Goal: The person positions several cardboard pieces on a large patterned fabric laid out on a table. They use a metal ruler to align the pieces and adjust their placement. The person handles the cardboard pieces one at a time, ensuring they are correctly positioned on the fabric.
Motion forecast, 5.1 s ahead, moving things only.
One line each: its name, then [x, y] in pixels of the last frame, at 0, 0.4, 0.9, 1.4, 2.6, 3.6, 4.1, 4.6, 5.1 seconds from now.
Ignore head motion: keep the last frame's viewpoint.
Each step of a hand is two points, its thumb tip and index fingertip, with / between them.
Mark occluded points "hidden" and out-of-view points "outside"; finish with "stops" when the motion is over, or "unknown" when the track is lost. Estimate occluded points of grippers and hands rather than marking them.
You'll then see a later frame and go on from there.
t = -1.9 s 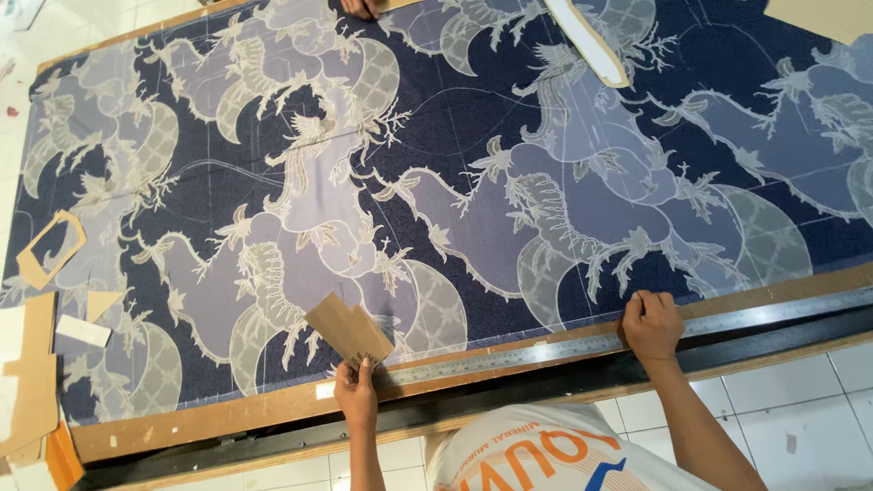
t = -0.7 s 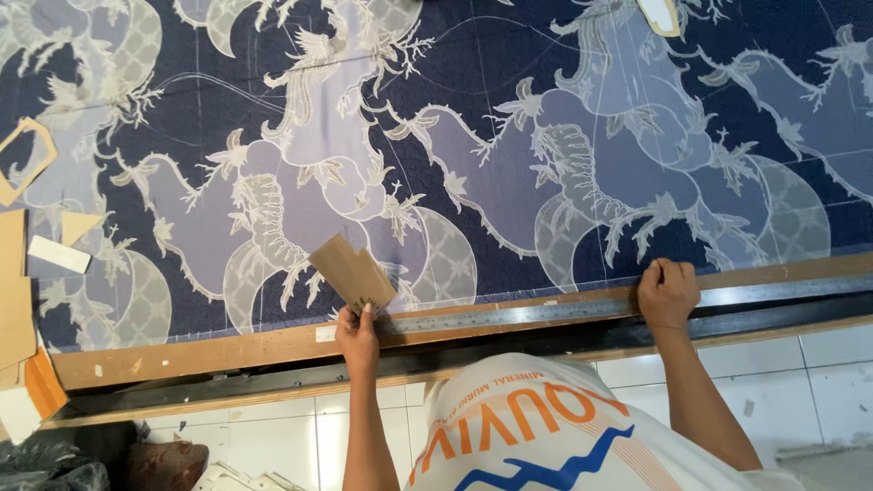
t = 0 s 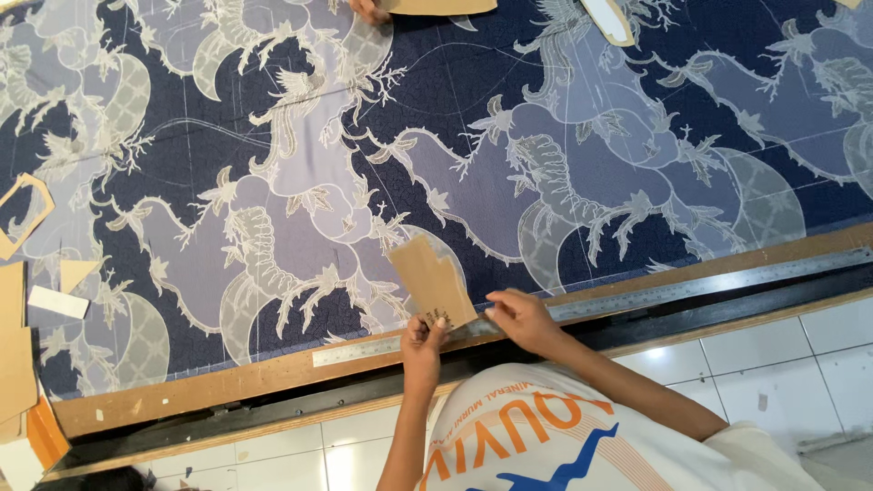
notched tan cardboard pattern piece: [432, 282] [456, 290] [455, 291] [454, 292] [455, 251] [470, 32] [286, 83] [198, 74] [197, 87]
left hand: [440, 321]/[440, 323] [460, 330]/[460, 329] [461, 330]/[463, 330] [462, 331]/[462, 332] [425, 326]/[423, 327] [373, 326]/[366, 323] [372, 324]/[366, 321] [383, 328]/[373, 330] [381, 328]/[370, 329]
right hand: [492, 312]/[489, 300] [484, 331]/[479, 328] [486, 331]/[480, 327] [485, 330]/[478, 324] [493, 276]/[486, 261] [480, 60]/[485, 43] [311, 99]/[310, 89] [236, 107]/[220, 81] [236, 115]/[218, 93]

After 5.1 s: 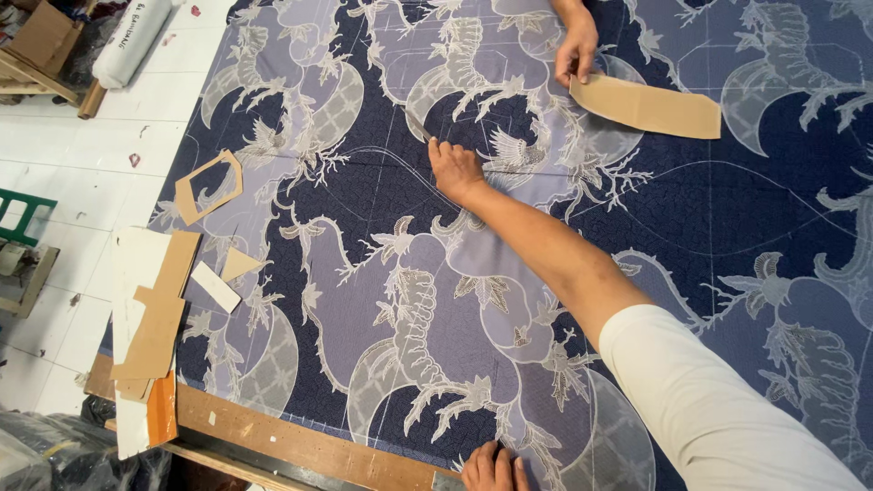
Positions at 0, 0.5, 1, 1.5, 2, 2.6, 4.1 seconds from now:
notched tan cardboard pattern piece: [419, 128] [460, 179] [441, 228] [555, 345] [560, 399] [564, 439] outside
left hand: [519, 457]/[505, 448] [521, 464]/[510, 451] [515, 464]/[505, 453] [527, 462]/[516, 454] [530, 466]/[520, 457] [531, 463]/[521, 455] [522, 452]/[517, 445]
right hand: [443, 164]/[435, 138] [484, 209]/[477, 185] [480, 259]/[470, 234] [598, 380]/[590, 355] [609, 431]/[599, 403] [621, 470]/[607, 441] outside

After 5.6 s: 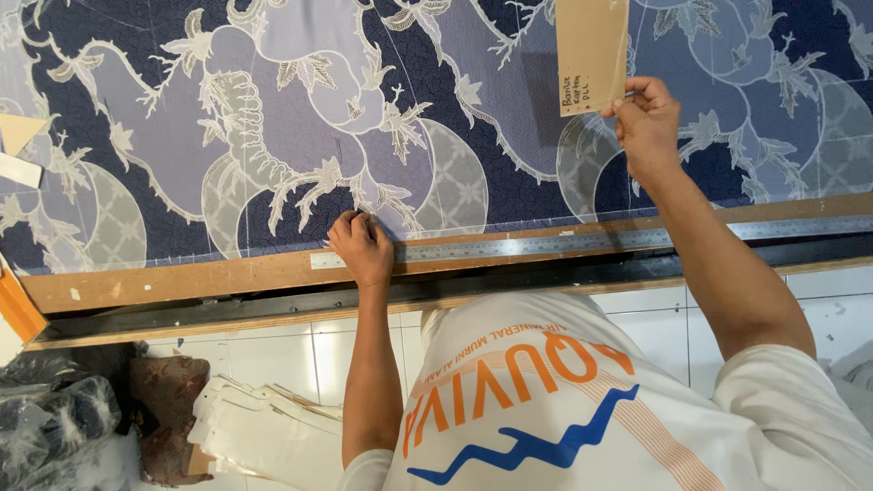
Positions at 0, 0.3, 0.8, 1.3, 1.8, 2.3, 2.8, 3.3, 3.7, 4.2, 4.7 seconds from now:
notched tan cardboard pattern piece: [592, 48] [573, 56] [553, 51] [513, 17] outside [517, 52] [524, 126] [457, 162] [449, 156] [430, 109] [430, 109]
left hand: [373, 223]/[369, 218] [373, 224]/[369, 221] [373, 225]/[368, 221] [376, 228]/[371, 222] [375, 228]/[371, 223] [373, 231]/[369, 228] [373, 237]/[369, 232] [373, 239]/[369, 235] [374, 240]/[369, 236] [372, 239]/[367, 236] [367, 235]/[360, 230]
right hand: [615, 99]/[617, 88] [603, 111]/[603, 98] [581, 108]/[582, 95] [544, 69]/[544, 53] [532, 14]/[528, 6] [535, 50]/[530, 48] [549, 73]/[548, 75] [483, 119]/[483, 118] [479, 120]/[478, 118] outside outside

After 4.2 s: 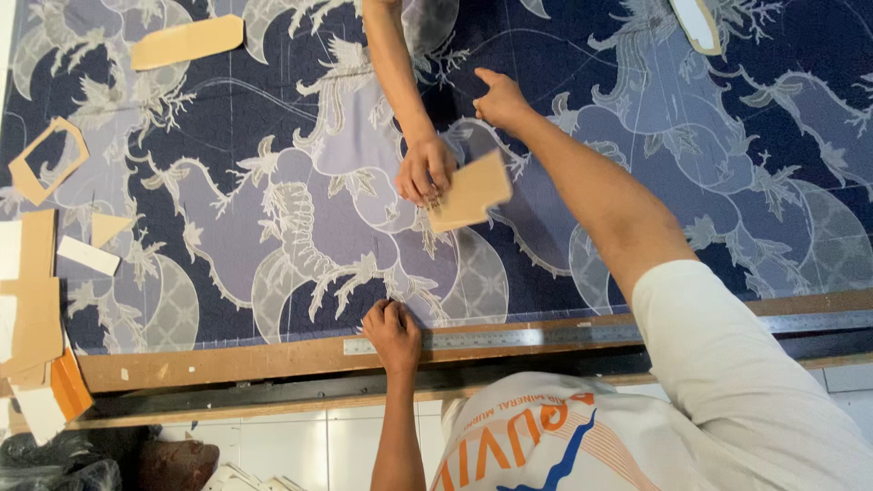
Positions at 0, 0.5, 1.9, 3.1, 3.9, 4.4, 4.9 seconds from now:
right hand: [478, 105]/[475, 73] [462, 56]/[448, 25] outside [617, 319]/[620, 308] stops

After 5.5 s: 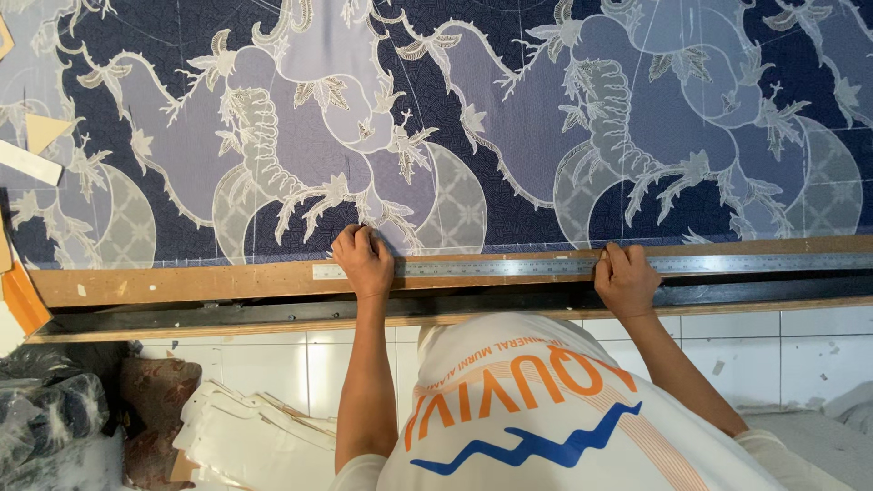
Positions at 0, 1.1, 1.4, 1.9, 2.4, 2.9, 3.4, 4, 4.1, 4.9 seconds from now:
notched tan cardboard pattern piece: [522, 201] [522, 201] [522, 201] [522, 201] [522, 201] [522, 201] [522, 201] [522, 201] [522, 201] [447, 244]
left hand: [376, 238]/[371, 232] [375, 236]/[372, 231] [375, 238]/[371, 233] [374, 238]/[371, 232] [375, 239]/[371, 230] [374, 239]/[371, 233] [376, 240]/[372, 233] [380, 243]/[373, 231] [392, 248]/[384, 230] [466, 272]/[465, 250]
right hand: [605, 255]/[607, 247] [606, 258]/[609, 246] [606, 258]/[609, 248] [606, 255]/[609, 245] [606, 254]/[609, 242] [606, 261]/[609, 250] [587, 263]/[587, 250] [521, 244]/[518, 233] [521, 239]/[518, 231] [496, 234]/[497, 232]

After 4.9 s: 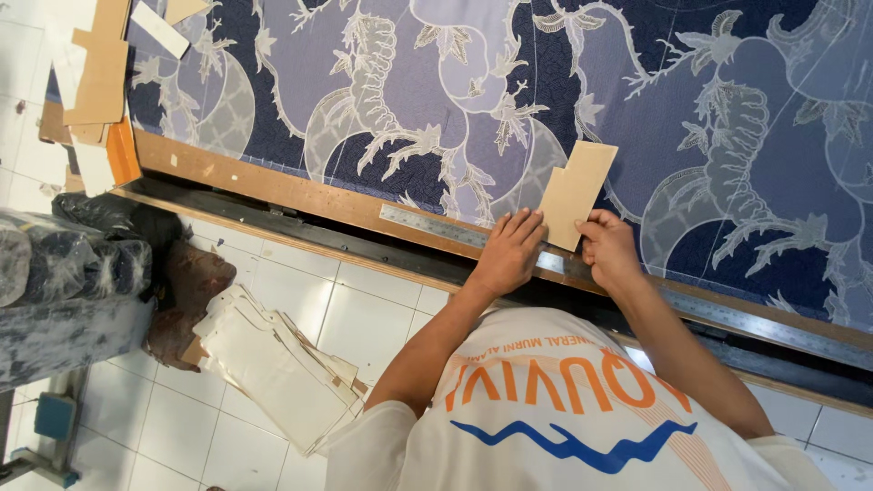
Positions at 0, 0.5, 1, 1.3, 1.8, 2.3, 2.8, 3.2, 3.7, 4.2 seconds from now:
notched tan cardboard pattern piece: [576, 194] [618, 180] [644, 175] [617, 192] [612, 175] [860, 154] [852, 162] [812, 84] outside outside
left hand: [536, 247]/[544, 225] [476, 248]/[482, 228] [496, 226]/[497, 211] [531, 236]/[533, 227] [523, 226]/[522, 225] [485, 203]/[482, 203] [453, 184]/[451, 180] [451, 190]/[449, 178] [445, 194]/[443, 180] [440, 206]/[436, 190]
right hand: [578, 220]/[579, 219] [611, 207]/[610, 203] [605, 225]/[605, 206] [566, 240]/[565, 219] [562, 236]/[567, 212] [737, 230]/[757, 206] [731, 237]/[743, 215] [709, 178]/[718, 157] outside outside

